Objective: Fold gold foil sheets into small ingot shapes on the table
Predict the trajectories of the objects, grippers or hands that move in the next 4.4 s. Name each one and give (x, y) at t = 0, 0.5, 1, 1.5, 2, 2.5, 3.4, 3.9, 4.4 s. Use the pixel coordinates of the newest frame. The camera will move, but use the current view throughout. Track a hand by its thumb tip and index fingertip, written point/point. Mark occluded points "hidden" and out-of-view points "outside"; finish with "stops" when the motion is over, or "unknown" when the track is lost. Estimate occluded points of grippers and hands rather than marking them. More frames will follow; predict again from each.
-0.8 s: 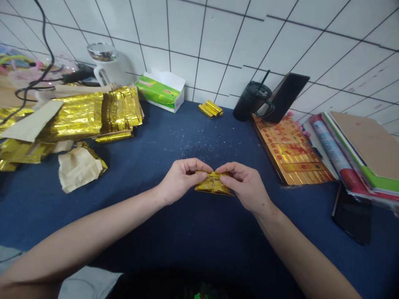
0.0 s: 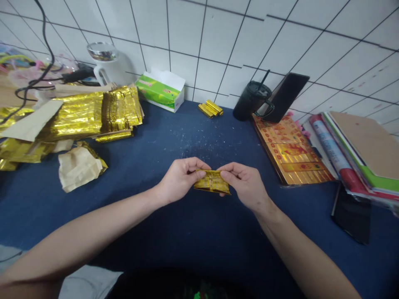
small folded gold foil sheet: (212, 182) (209, 183) (209, 183) (209, 179) (209, 178) (208, 178) (211, 175) (210, 170) (211, 171)
left hand: (206, 174)/(210, 172) (205, 173)/(208, 172) (206, 173)/(207, 175) (205, 171)/(206, 173) (204, 172)/(207, 170) (202, 170)/(205, 168) (204, 169)/(207, 165) (202, 166)/(201, 162) (203, 168)/(205, 162)
right hand: (220, 172)/(217, 174) (216, 176)/(216, 179) (217, 175)/(218, 185) (217, 176)/(213, 178) (218, 177)/(212, 174) (217, 177)/(214, 176) (220, 173)/(216, 168) (222, 179)/(218, 179) (222, 170)/(225, 170)

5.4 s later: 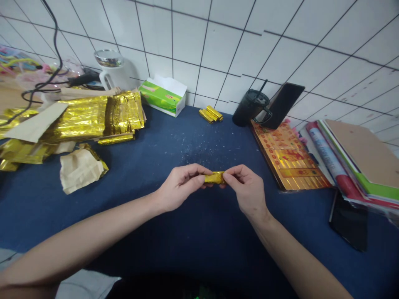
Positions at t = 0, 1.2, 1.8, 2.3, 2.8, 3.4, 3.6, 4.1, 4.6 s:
small folded gold foil sheet: (213, 178) (212, 185) (211, 181) (213, 180) (209, 182) (211, 174) (209, 173) (206, 161) (204, 159)
left hand: (206, 180)/(213, 177) (212, 183)/(212, 186) (210, 181)/(206, 190) (206, 178)/(206, 187) (212, 187)/(207, 193) (205, 171)/(203, 180) (204, 166)/(202, 176) (205, 152)/(203, 155) (204, 151)/(205, 151)
right hand: (224, 173)/(226, 176) (216, 184)/(212, 184) (220, 179)/(217, 180) (223, 174)/(220, 176) (217, 180)/(211, 183) (221, 169)/(215, 177) (216, 170)/(213, 172) (214, 164)/(214, 172) (196, 185)/(199, 164)

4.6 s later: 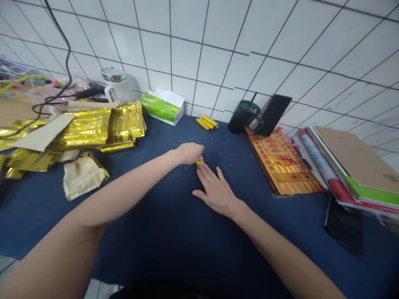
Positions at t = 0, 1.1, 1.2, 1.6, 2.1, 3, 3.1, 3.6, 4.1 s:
left hand: (201, 157)/(202, 158) (201, 183)/(206, 165) (202, 184)/(206, 164) (204, 186)/(206, 164) (205, 184)/(205, 162) (197, 172)/(205, 162) (199, 173)/(205, 162) (201, 164)/(202, 157) (199, 156)/(199, 154)

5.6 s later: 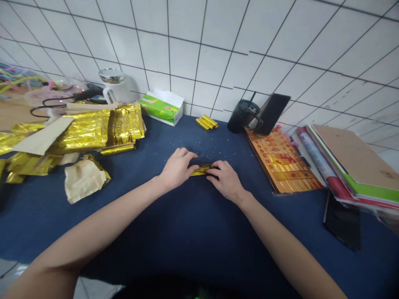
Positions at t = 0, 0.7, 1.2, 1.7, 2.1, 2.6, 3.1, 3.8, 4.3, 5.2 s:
small folded gold foil sheet: (201, 170) (199, 168) (198, 167) (198, 167) (198, 167) (199, 167) (198, 166) (202, 177) stops
left hand: (195, 166)/(196, 160) (190, 172)/(191, 173) (190, 168)/(188, 171) (189, 168)/(186, 169) (194, 181)/(197, 177) (202, 187)/(200, 175) (202, 187)/(200, 175) (196, 182)/(200, 175) (191, 179)/(200, 181) (194, 189)/(199, 186)
right hand: (208, 176)/(205, 173) (206, 171)/(206, 175) (209, 168)/(208, 170) (208, 168)/(208, 169) (208, 168)/(208, 170) (208, 168)/(208, 170) (206, 183)/(200, 174) (192, 211)/(190, 193) (213, 177)/(207, 174) (206, 181)/(204, 186)

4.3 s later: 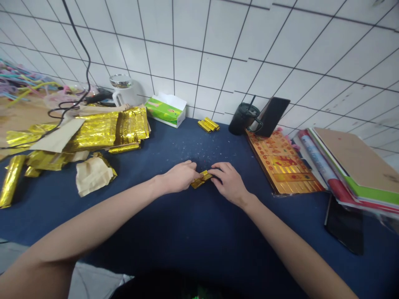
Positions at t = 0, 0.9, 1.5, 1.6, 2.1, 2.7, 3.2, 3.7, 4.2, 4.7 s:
left hand: (192, 178)/(200, 180) (195, 187)/(200, 185) (193, 179)/(204, 179) (193, 179)/(203, 179) (192, 178)/(197, 173) (190, 178)/(193, 179) (192, 179)/(195, 175) (191, 189)/(200, 182) (194, 202)/(200, 182) (193, 203)/(200, 181)
right hand: (213, 176)/(208, 173) (206, 180)/(205, 184) (209, 177)/(204, 179) (208, 177)/(205, 179) (208, 176)/(203, 173) (208, 177)/(208, 177) (205, 170)/(207, 169) (206, 170)/(207, 169) (206, 170)/(203, 167) (191, 197)/(199, 174)

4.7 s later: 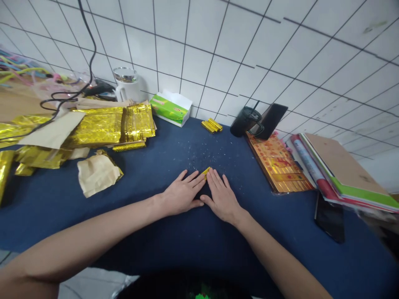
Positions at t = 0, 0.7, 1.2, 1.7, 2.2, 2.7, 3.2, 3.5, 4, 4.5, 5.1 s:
small folded gold foil sheet: (205, 174) (205, 175) (204, 176) (204, 177) (205, 177) (208, 178) stops
right hand: (200, 196)/(205, 174) (211, 175)/(210, 175) (208, 179)/(208, 180) (207, 177)/(206, 181) (208, 176)/(206, 174) (210, 179)/(213, 184) (210, 179)/(213, 185) (210, 178)/(213, 184) (213, 186)/(218, 190) (215, 199)/(209, 185) (214, 205)/(209, 189)

